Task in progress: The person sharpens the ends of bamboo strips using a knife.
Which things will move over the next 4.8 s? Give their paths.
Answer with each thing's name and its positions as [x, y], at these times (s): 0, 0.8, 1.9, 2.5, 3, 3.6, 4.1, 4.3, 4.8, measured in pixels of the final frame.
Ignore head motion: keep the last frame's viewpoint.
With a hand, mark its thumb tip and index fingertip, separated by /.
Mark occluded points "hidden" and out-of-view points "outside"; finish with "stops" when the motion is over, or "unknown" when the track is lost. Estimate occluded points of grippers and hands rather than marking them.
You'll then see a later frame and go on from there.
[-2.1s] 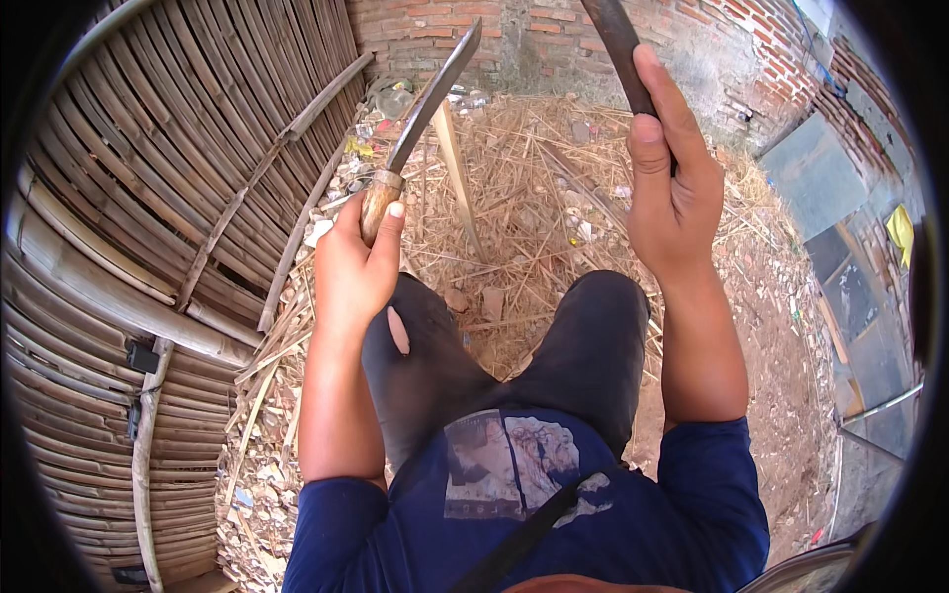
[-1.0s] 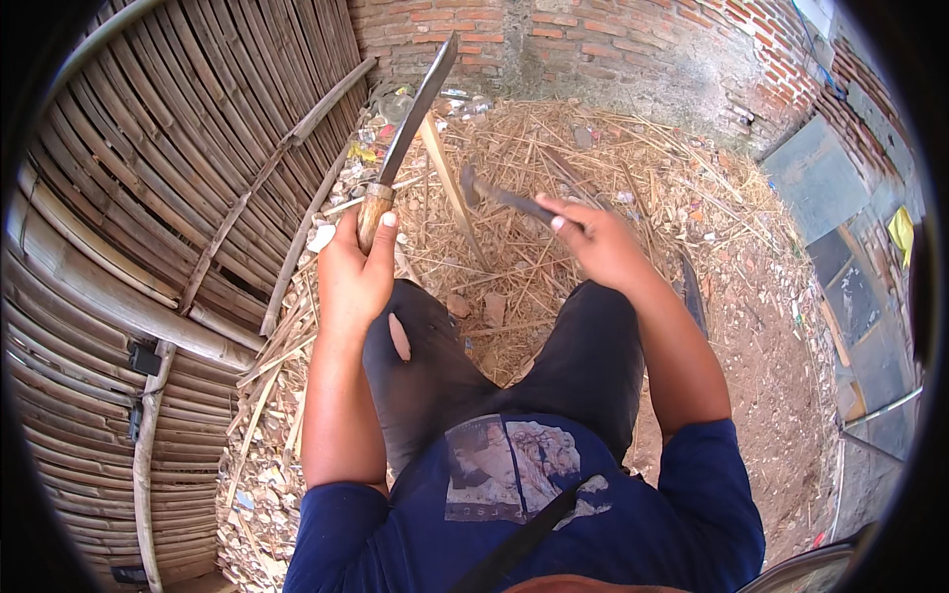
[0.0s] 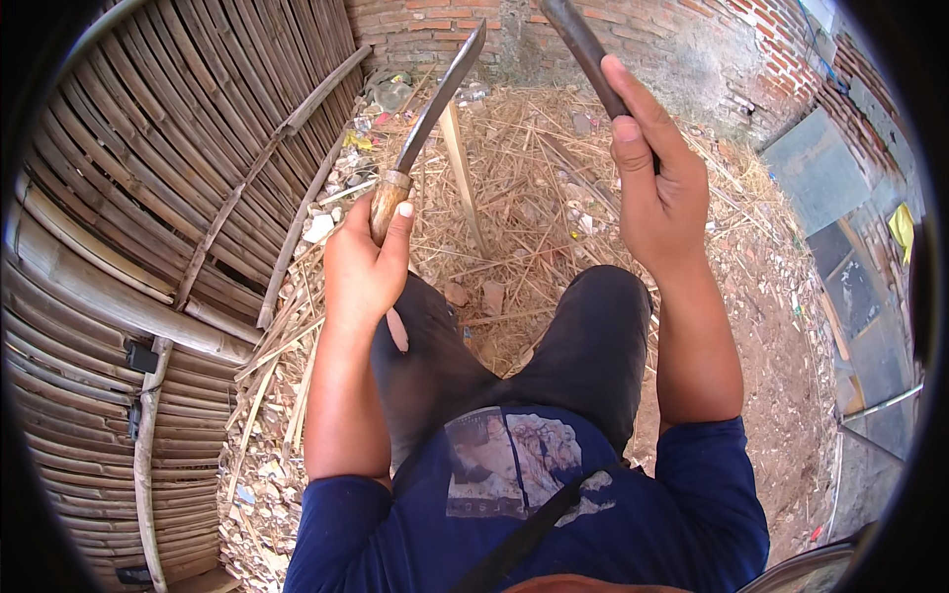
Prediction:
long knife with wooden handle: [417, 139] [408, 136] [407, 147] [400, 145] [392, 145] [419, 140] [437, 144] stops
claw hammer with dark handle: [590, 56] [517, 100] [595, 51] [604, 47] [514, 146] [615, 65] [497, 130] [560, 65] [500, 117]
pale bamboo strip: [461, 176] [461, 176] [461, 176] [461, 176] [461, 176] [455, 181] [464, 187] [462, 182] [493, 184]
left hand: [408, 208]/[380, 198] [402, 203]/[380, 199] [399, 213]/[374, 205] [394, 211]/[369, 204] [388, 208]/[368, 205] [413, 202]/[386, 198] [429, 211]/[395, 198] stops
right hand: [609, 128]/[596, 77] [562, 162]/[547, 121] [608, 114]/[600, 60] [617, 104]/[612, 48] [555, 165]/[542, 125] [637, 97]/[598, 109] [524, 155]/[535, 179] [579, 100]/[568, 135] [534, 151]/[536, 141]

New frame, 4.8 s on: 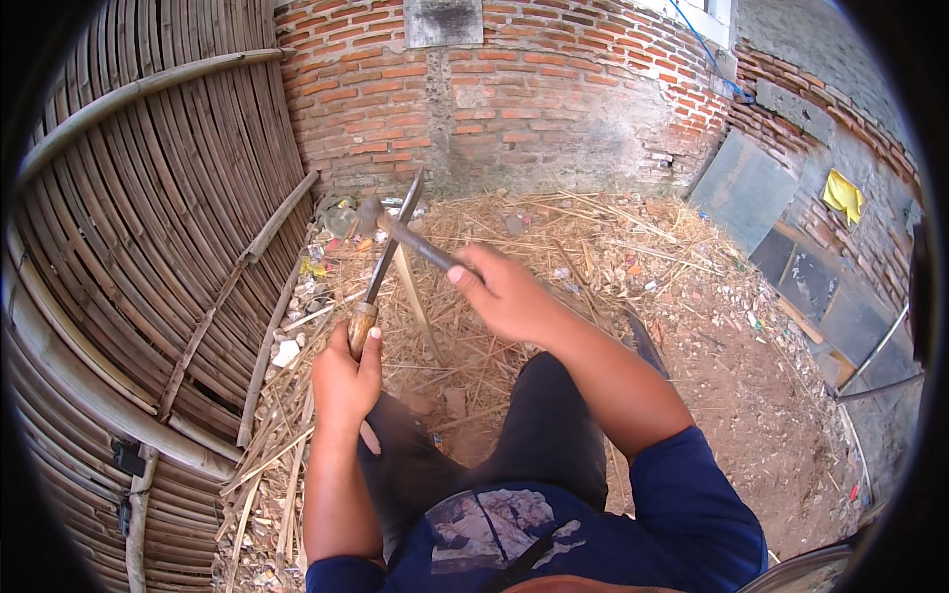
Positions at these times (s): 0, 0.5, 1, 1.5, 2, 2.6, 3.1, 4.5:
long knife with wooden handle: [380, 274] [380, 279] [369, 282] [353, 275] [371, 277] [389, 283] [382, 285] [380, 284]
claw hammer with dark handle: [424, 249] [426, 266] [447, 225] [456, 190] [420, 247] [445, 237] [461, 209] [455, 230]
left hand: [375, 331]/[350, 326] [374, 335]/[345, 326] [363, 336]/[351, 343] [350, 334]/[339, 339] [367, 335]/[347, 336] [386, 339]/[353, 333] [380, 343]/[349, 338] [377, 340]/[350, 336]
right hand: [453, 273]/[456, 263] [453, 289]/[466, 289] [466, 250]/[476, 259] [484, 225]/[484, 216] [445, 260]/[464, 268] [467, 260]/[483, 265] [481, 226]/[495, 237] [473, 256]/[490, 260]

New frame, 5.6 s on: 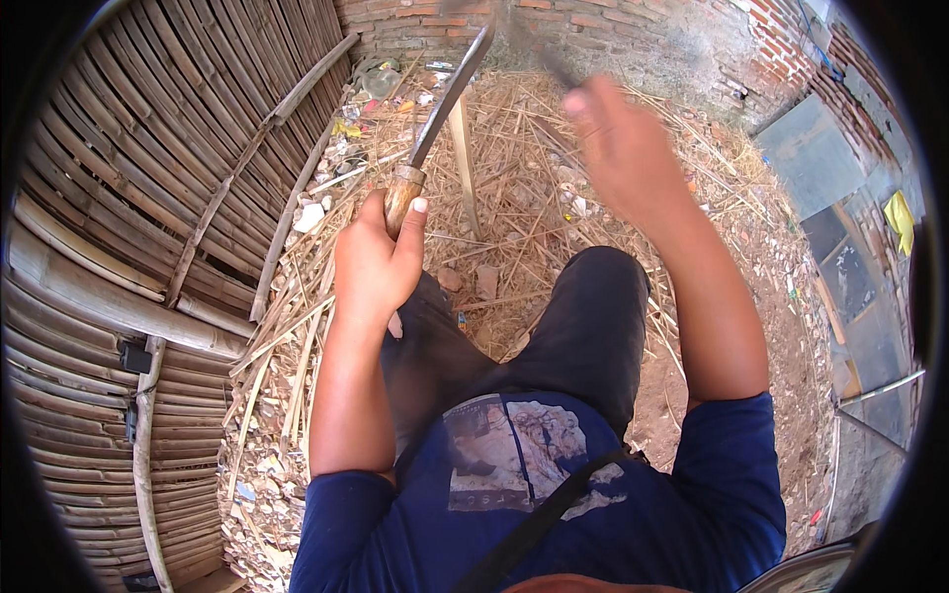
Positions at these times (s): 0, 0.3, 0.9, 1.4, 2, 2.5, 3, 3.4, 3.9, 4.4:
long knife with wooden handle: [429, 136] [430, 136] [417, 130] [429, 138] [427, 140] [410, 134] [398, 135] [414, 133] [427, 136] [440, 134]
claw hammer with dark handle: [549, 59] [514, 99] [530, 182] [560, 42] [558, 47] [579, 41] [524, 110] [504, 96] [542, 57] [578, 48]
left hand: [419, 205]/[388, 207] [423, 200]/[395, 210] [409, 195]/[377, 192] [419, 205]/[389, 204] [417, 208]/[387, 209] [403, 201]/[371, 204] [388, 202]/[364, 205] [408, 198]/[382, 207] [418, 202]/[391, 211] [432, 199]/[403, 213]
right hand: [565, 99]/[581, 110] [544, 125]/[563, 138] [550, 192]/[575, 196] [575, 77]/[591, 89] [572, 87]/[587, 104] [591, 67]/[593, 93] [550, 124]/[571, 142] [530, 113]/[550, 128] [558, 96]/[574, 109] [579, 88]/[587, 100]

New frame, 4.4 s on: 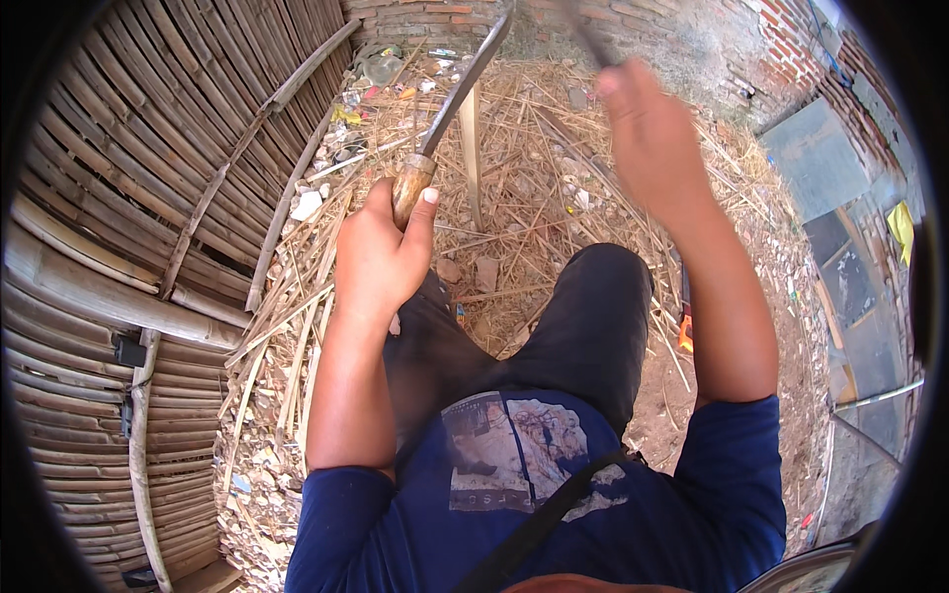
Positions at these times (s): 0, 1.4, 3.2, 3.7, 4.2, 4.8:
long knife with wooden handle: [442, 125] [413, 128] [402, 142] [413, 146] [427, 97] [477, 111]
claw hammer with dark handle: [592, 40] [601, 24] [514, 68] [516, 101] [630, 87] [589, 113]
pale bamboo strip: [473, 159] [460, 158] [452, 165] [458, 164] [467, 140] [501, 148]
left hand: [432, 193]/[402, 206] [399, 194]/[374, 193] [389, 209]/[364, 216] [394, 214]/[366, 215] [406, 163]/[365, 163] [441, 168]/[406, 168]
right hand: [592, 82]/[598, 94] [607, 46]/[606, 64] [548, 92]/[560, 122] [532, 134]/[550, 147] [653, 122]/[626, 159] [594, 150]/[600, 164]

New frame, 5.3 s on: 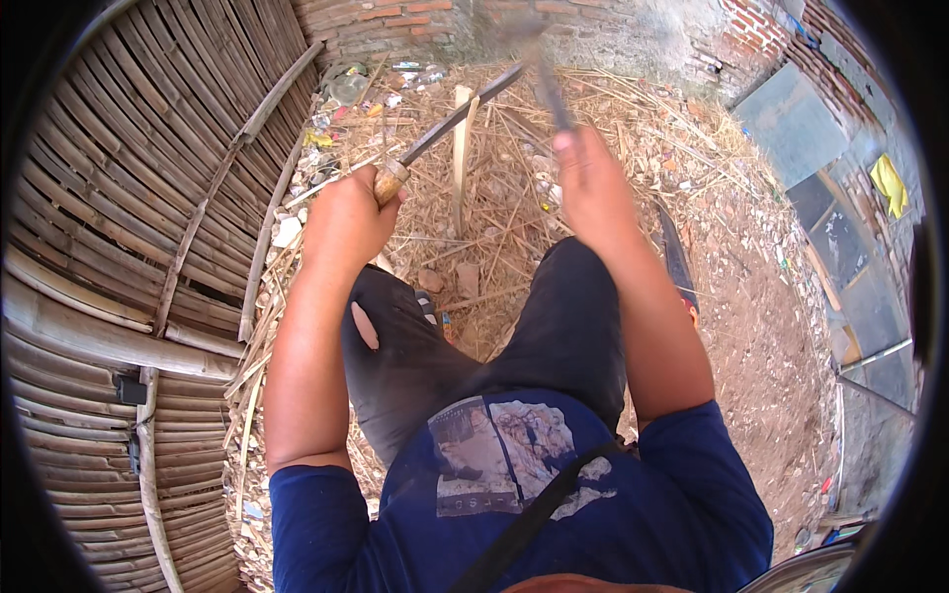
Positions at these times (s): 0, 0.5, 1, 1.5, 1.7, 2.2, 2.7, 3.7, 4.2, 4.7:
long knife with wooden handle: [436, 132] [435, 140] [432, 155] [425, 157] [424, 158] [414, 164] [418, 173] [418, 174] [418, 179] [416, 188]
claw hammer with dark handle: [552, 96] [593, 73] [533, 116] [523, 136] [575, 97] [524, 128] [507, 159] [570, 120] [562, 125] [490, 245]
pale bamboo strip: [460, 163] [456, 166] [457, 170] [451, 170] [450, 170] [438, 172] [443, 176] [438, 175] [438, 178] [436, 184]
left hand: [400, 193]/[369, 197] [398, 205]/[369, 209] [398, 215]/[368, 215] [389, 216]/[359, 218] [389, 222]/[361, 222] [378, 226]/[352, 229] [384, 235]/[357, 237] [390, 238]/[361, 234] [395, 241]/[363, 243] [395, 249]/[366, 252]
right hand: [555, 139]/[564, 161] [580, 129]/[571, 147] [547, 161]/[546, 184] [536, 174]/[544, 193] [579, 152]/[568, 175] [538, 168]/[543, 192] [515, 198]/[527, 209] [568, 170]/[562, 183] [567, 169]/[563, 185] [510, 258]/[525, 261]

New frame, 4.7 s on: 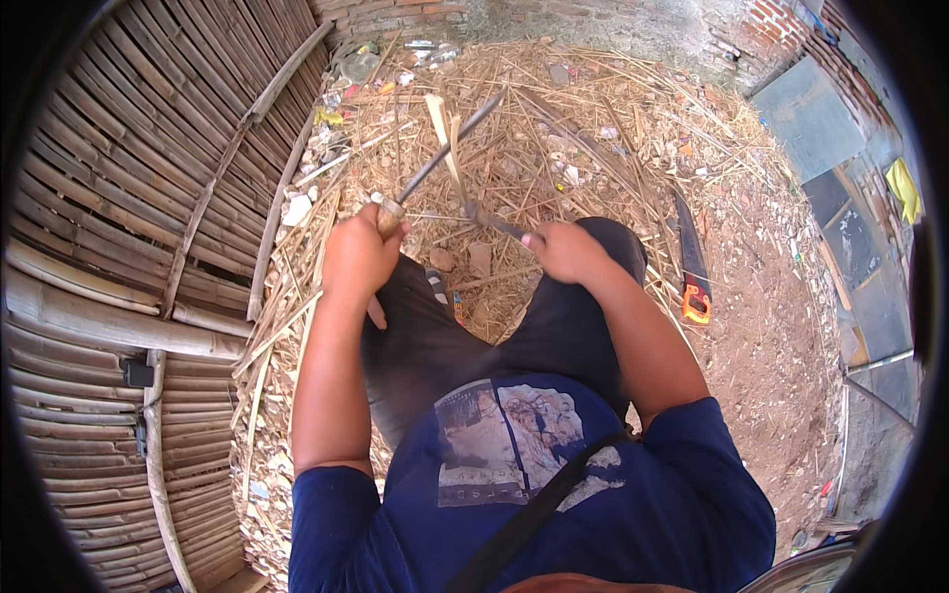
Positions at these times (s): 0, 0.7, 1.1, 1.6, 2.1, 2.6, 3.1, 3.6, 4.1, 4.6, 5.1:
long knife with wooden handle: [430, 165] [440, 171] [435, 176] [430, 177] [446, 177] [449, 172] [441, 175] [441, 155] [443, 159] [452, 173] [454, 153]
claw hammer with dark handle: [506, 225] [537, 160] [593, 102] [514, 156] [519, 170] [628, 111] [539, 150] [527, 165] [629, 91] [516, 175] [549, 120]
pale bamboo strip: [451, 162] [458, 163] [453, 166] [447, 164] [466, 162] [465, 157] [456, 160] [454, 144] [456, 146] [471, 154] [470, 140]
left hand: [407, 228]/[377, 230] [412, 233]/[381, 235] [406, 237]/[377, 239] [402, 237]/[373, 239] [417, 229]/[389, 228] [418, 227]/[390, 227] [413, 233]/[385, 235] [417, 210]/[388, 211] [415, 213]/[387, 213] [424, 221]/[398, 222] [425, 204]/[396, 205]
right hand: [526, 240]/[541, 243] [552, 191]/[563, 199] [598, 161]/[591, 165] [533, 191]/[546, 204] [533, 198]/[548, 205] [605, 163]/[596, 165] [550, 190]/[554, 205] [539, 197]/[548, 203] [609, 139]/[599, 144] [524, 204]/[532, 213] [547, 160]/[555, 171]

